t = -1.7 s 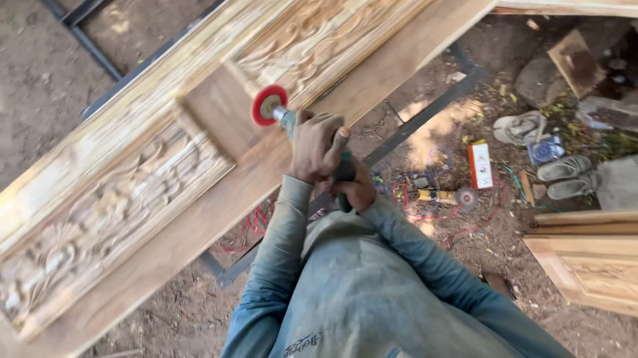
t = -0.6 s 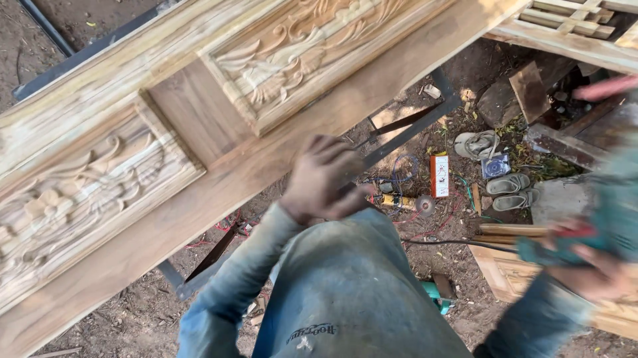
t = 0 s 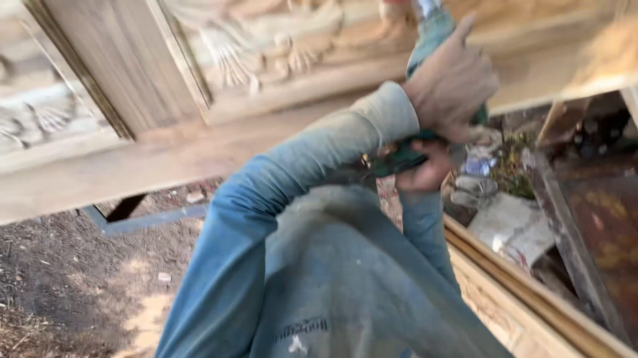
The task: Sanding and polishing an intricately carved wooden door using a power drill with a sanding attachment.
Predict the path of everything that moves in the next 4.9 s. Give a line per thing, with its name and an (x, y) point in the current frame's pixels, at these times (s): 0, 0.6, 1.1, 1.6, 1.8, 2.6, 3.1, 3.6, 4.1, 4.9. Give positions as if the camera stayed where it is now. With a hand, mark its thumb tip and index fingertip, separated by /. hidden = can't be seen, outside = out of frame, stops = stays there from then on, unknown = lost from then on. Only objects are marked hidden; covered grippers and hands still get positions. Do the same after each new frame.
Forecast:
teal power drill with red sanding wheel: (439, 85) (429, 107) (427, 94) (424, 101) (411, 93) (428, 99) (426, 98) (416, 116) (406, 120) (409, 124)
left hand: (482, 143)/(476, 93) (457, 152)/(450, 124) (475, 140)/(451, 110) (467, 149)/(446, 112) (460, 140)/(440, 105) (477, 143)/(454, 113) (463, 151)/(444, 125) (461, 164)/(434, 136) (451, 165)/(424, 138) (451, 168)/(429, 137)
right hand: (423, 151)/(432, 132) (412, 157)/(410, 146) (416, 145)/(411, 139) (405, 157)/(409, 141) (398, 149)/(397, 144) (409, 155)/(410, 151) (423, 154)/(423, 138) (411, 167)/(406, 162) (398, 171)/(394, 169) (400, 173)/(399, 164)

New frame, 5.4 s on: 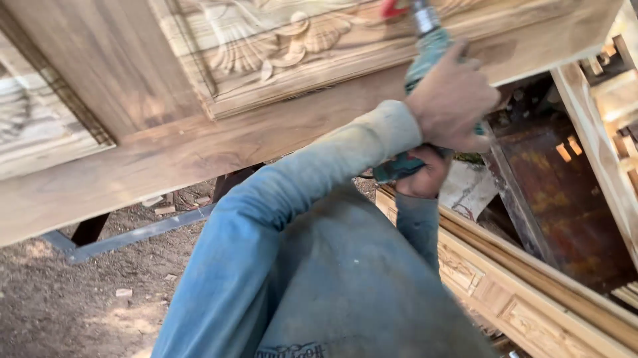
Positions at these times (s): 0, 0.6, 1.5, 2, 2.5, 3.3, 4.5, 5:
teal power drill with red sanding wheel: (437, 94) (443, 74) (423, 91) (392, 111) (414, 107) (397, 117) (468, 65) (464, 70)
left hand: (489, 141)/(468, 110) (491, 114)/(475, 90) (480, 126)/(462, 96) (440, 160)/(420, 130) (422, 150)/(416, 132) (441, 163)/(426, 137) (538, 101)/(508, 76) (528, 108)/(506, 76)
right hand: (414, 150)/(422, 138) (424, 128)/(426, 126) (402, 148)/(404, 138) (360, 163)/(367, 153) (385, 149)/(378, 136) (360, 179)/(360, 167) (442, 126)/(464, 100) (442, 129)/(464, 111)

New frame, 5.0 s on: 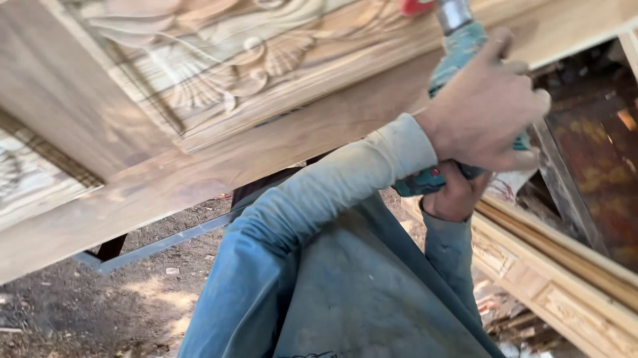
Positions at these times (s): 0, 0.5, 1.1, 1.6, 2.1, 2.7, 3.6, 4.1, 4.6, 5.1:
teal power drill with red sanding wheel: (471, 99) (470, 92) (457, 103) (460, 79) (477, 55) (498, 26) (521, 15) (527, 13) (503, 13) (498, 24)
left hand: (540, 155)/(516, 115) (524, 147)/(505, 117) (515, 121)/(510, 91) (522, 130)/(508, 100) (553, 91)/(523, 52) (574, 68)/(564, 15) (558, 76)/(570, 11) (578, 74)/outside (571, 69)/(576, 1) (574, 72)/(565, 12)
right hand: (448, 160)/(474, 138) (440, 145)/(457, 131) (436, 139)/(453, 121) (425, 135)/(451, 112) (436, 109)/(476, 84) (446, 99)/(505, 68) (482, 102)/(556, 78) (511, 100)/(557, 73) (485, 81)/(537, 41) (488, 74)/(531, 31)

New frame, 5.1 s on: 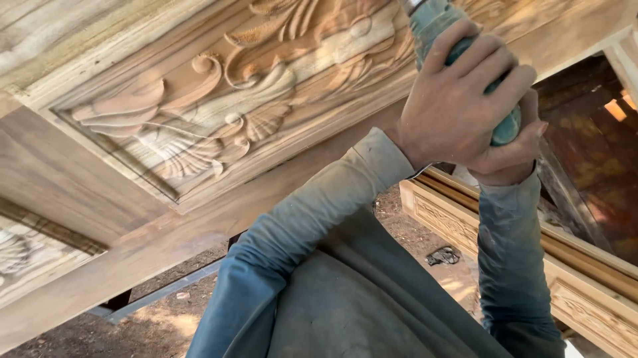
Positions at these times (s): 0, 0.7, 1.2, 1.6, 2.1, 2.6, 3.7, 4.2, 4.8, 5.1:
teal power drill with red sanding wheel: (469, 70) (487, 79) (499, 94) (495, 93) (492, 64) (488, 73) (471, 90) (476, 98) (507, 106) (495, 133)
left hand: (547, 124)/(532, 64) (540, 145)/(535, 89) (535, 142)/(534, 98) (543, 171)/(550, 112) (552, 147)/(551, 89) (581, 145)/(556, 87) (511, 128)/(501, 112) (530, 127)/(519, 105) (578, 173)/(573, 142) (578, 210)/(566, 170)
right hand: (466, 113)/(504, 70) (456, 136)/(498, 103) (450, 147)/(510, 131) (459, 144)/(514, 124) (498, 126)/(543, 97) (480, 122)/(521, 87) (449, 158)/(454, 145) (455, 158)/(457, 150) (466, 173)/(487, 154) (458, 205)/(489, 170)

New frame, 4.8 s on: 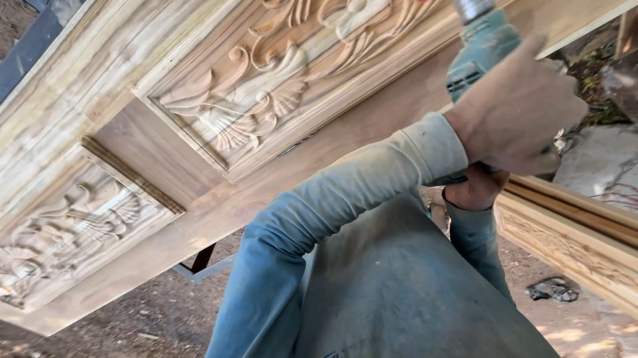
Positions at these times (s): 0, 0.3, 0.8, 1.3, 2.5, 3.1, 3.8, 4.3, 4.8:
teal power drill with red sanding wheel: (488, 89) (449, 111) (405, 182) (421, 96) (420, 56) (417, 43) (443, 33) (428, 50) (418, 61)
left hand: (562, 146)/(553, 115) (524, 173)/(510, 137) (348, 163)/(365, 153) (403, 77)/(408, 77) (500, 52)/(450, 18) (511, 33)/outside (543, 16)/outside (517, 61)/(460, 31) (496, 81)/(458, 50)
right hand: (465, 160)/(486, 141) (437, 185)/(460, 148) (406, 242)/(402, 193) (428, 159)/(417, 126) (487, 85)/(431, 107) (476, 73)/(430, 75) (494, 81)/(434, 92) (473, 99)/(411, 97) (466, 106)/(408, 121)

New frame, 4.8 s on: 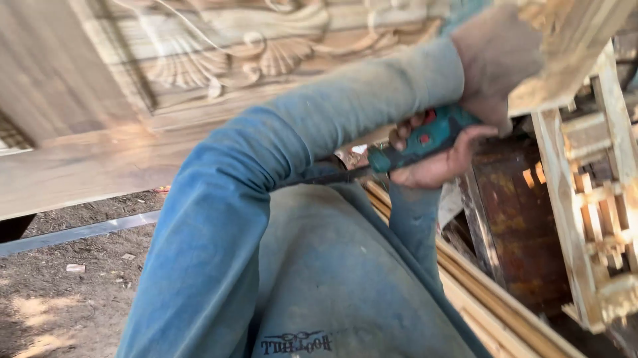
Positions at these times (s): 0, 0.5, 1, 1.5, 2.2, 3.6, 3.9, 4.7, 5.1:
teal power drill with red sanding wheel: (464, 75) (466, 76) (465, 72) (453, 53) (429, 49) (424, 47) (417, 54) (420, 63) (406, 61)
left hand: (508, 122)/(495, 83) (516, 110)/(491, 70) (513, 107)/(490, 61) (488, 103)/(475, 70) (461, 88)/(440, 50) (459, 92)/(434, 47) (465, 83)/(449, 39) (454, 106)/(444, 54) (450, 106)/(424, 54)
right hand: (498, 133)/(433, 126) (497, 125)/(433, 115) (494, 117)/(434, 103) (434, 98)/(427, 86) (398, 84)/(395, 84) (385, 81)/(389, 77) (387, 80)/(387, 79) (380, 100)/(381, 97) (365, 95)/(372, 89)

